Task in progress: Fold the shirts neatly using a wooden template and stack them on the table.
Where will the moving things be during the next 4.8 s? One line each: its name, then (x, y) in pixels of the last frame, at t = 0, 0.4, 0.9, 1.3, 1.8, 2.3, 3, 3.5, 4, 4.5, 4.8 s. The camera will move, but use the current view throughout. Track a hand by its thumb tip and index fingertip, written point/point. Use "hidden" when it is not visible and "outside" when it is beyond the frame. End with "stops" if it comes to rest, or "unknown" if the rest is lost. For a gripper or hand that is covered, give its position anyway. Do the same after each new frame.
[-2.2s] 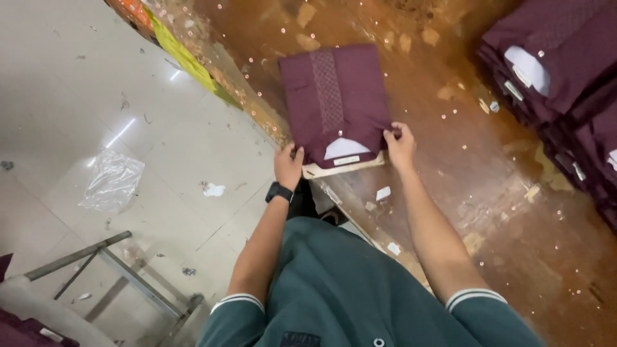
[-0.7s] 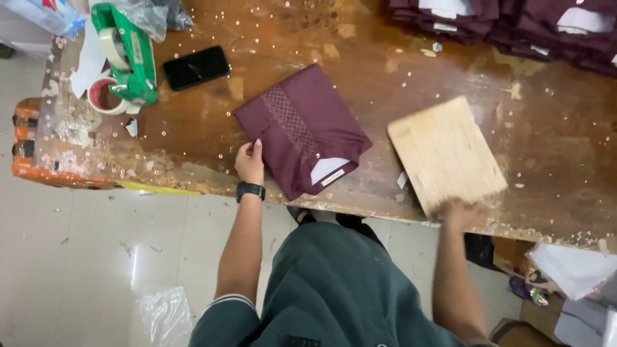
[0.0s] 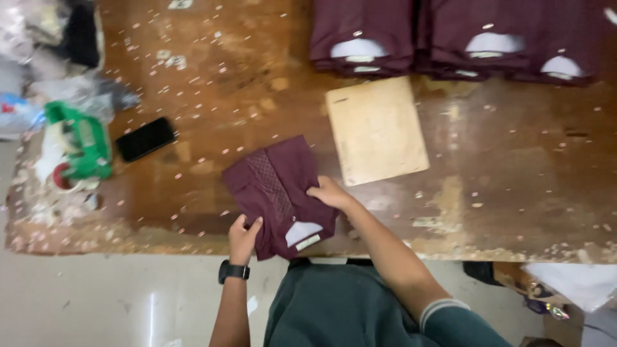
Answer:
maroon shirt: (280, 196) (448, 116) outside (494, 4) stops
maroon shirt: hidden hidden hidden hidden hidden outside outside outside outside (360, 297) (429, 292)
left hand: (259, 221)/(255, 225) (451, 101)/(441, 101) (389, 39)/(371, 30) (431, 127)/(431, 110) (354, 265)/(346, 251) outside outside outside outside outside (376, 301)/(377, 297)
right hand: (307, 191)/(303, 185) (490, 109)/(486, 108) (478, 15)/outside (474, 171)/(469, 162) (397, 211)/(392, 203) (313, 324)/(306, 313) outside outside outside (450, 282)/(445, 271) unknown

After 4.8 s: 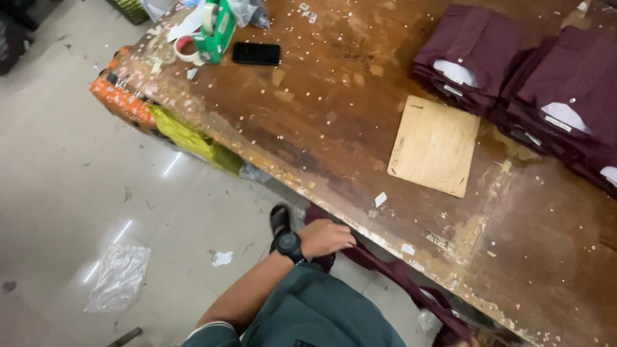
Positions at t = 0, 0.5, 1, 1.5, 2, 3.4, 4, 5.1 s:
maroon shirt: (395, 273) (421, 176) (349, 132) (360, 136) (368, 142) (355, 140) (359, 138) (363, 153)
wooden template board: (434, 147) (434, 147) (434, 147) (434, 147) (434, 147) hidden (291, 124) (290, 111)
left hand: (352, 242)/(353, 243) (299, 171)/(299, 170) (275, 106)/(276, 95) (310, 93)/(311, 79) (326, 98)/(320, 82) (290, 134)/(293, 124) (234, 110)/(235, 100) (231, 193)/(231, 188)

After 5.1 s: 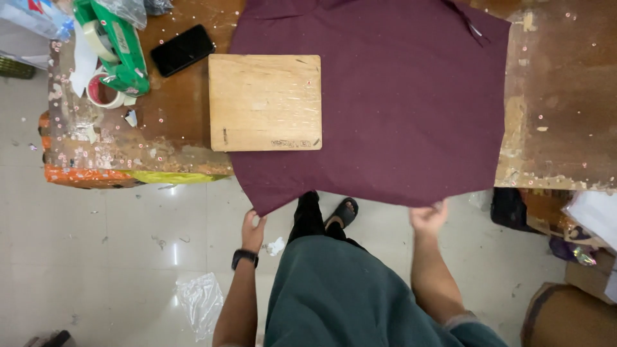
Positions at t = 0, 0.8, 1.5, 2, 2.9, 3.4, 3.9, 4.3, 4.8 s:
maroon shirt: (376, 101) (385, 62) (385, 52) (392, 35) (380, 44) (364, 84) (372, 94) (382, 94) (368, 95)
left hand: (265, 216)/(262, 210) (305, 114)/(301, 95) (337, 118)/(341, 99) (341, 107)/(339, 91) (266, 16)/(257, 15) (280, 74)/(277, 58) (347, 101)/(346, 82) (361, 99)/(356, 91) (502, 147)/(510, 113)
right hand: (445, 194)/(437, 184) (397, 139)/(407, 126) (404, 85)/(410, 86) (578, 62)/(567, 70) (497, 29)/(500, 20) (479, 111)/(489, 94) (436, 134)/(448, 116) (457, 72)/(464, 55) (510, 60)/(523, 44)

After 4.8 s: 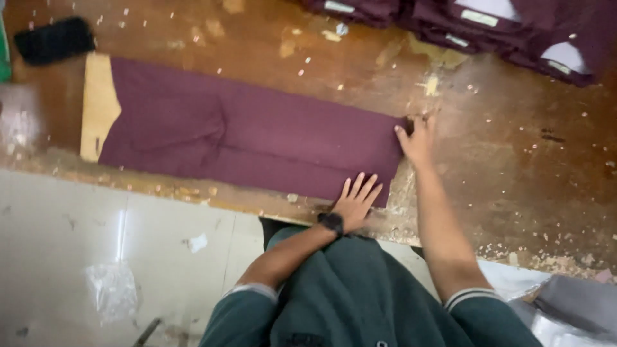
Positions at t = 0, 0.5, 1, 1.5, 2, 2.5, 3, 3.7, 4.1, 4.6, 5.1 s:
maroon shirt: (255, 135) (219, 135) (202, 134) (128, 128) (112, 124) (86, 112) (175, 143) (172, 139) (153, 126) (171, 128) (178, 126)
wooden template board: (98, 108) (98, 108) (98, 108) (98, 108) (98, 108) (155, 137) (241, 179) (241, 183) (249, 176) (340, 208) (374, 117)
left hand: (370, 216)/(380, 186) (304, 192)/(304, 193) (266, 195)/(242, 184) (173, 164)/(186, 161) (94, 162)/(102, 168) (97, 194)/(96, 191) (178, 200)/(173, 195) (176, 196)/(174, 192) (130, 138)/(120, 125) (137, 146)/(118, 131) (178, 177)/(171, 180)
right hand: (400, 129)/(413, 117) (309, 110)/(310, 101) (316, 160)/(296, 153) (143, 127)/(142, 120) (106, 67)/(113, 50) (144, 79)/(132, 63) (243, 124)/(240, 114) (214, 127)/(230, 118) (252, 177)/(251, 178) (374, 222)/(376, 226) (228, 107)/(240, 93)

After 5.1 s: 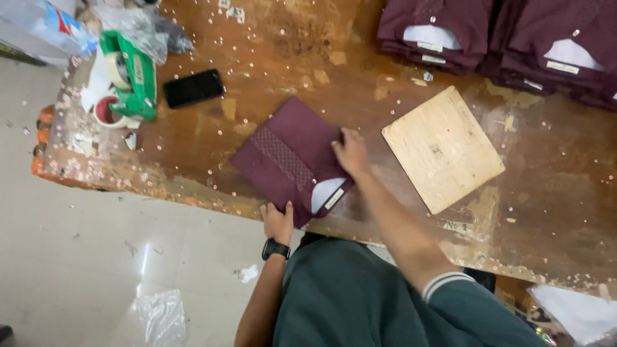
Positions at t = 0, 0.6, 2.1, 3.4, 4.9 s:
maroon shirt: (294, 159) (374, 124) (446, 33) stops
maroon shirt: hidden hidden hidden outside (401, 333)
left hand: (288, 203)/(277, 206) (348, 125)/(347, 106) (316, 281)/(310, 263) outside outside
right hand: (335, 143)/(344, 130) (406, 117)/(408, 110) (345, 253)/(345, 228) outside (484, 324)/(491, 323)

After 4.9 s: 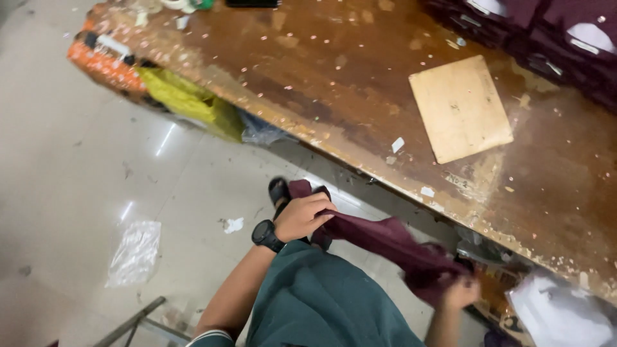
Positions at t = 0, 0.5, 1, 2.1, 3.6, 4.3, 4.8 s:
maroon shirt: (386, 241) (417, 91) (360, 74) (403, 71) (396, 63) (407, 75) (402, 72)
wooden template board: (461, 109) (461, 109) (461, 109) (461, 109) (461, 109) (503, 133) (581, 129)
left hand: (332, 214)/(336, 213) (293, 144)/(288, 146) (306, 54)/(309, 41) (397, 73)/(399, 61) (413, 99)/(421, 90) (413, 100)/(421, 93) (414, 95)/(421, 87)
right hand: (463, 271)/(469, 272) outside (402, 91)/(418, 84) (483, 143)/(495, 147) (412, 111)/(427, 99) (510, 127)/(518, 131) outside

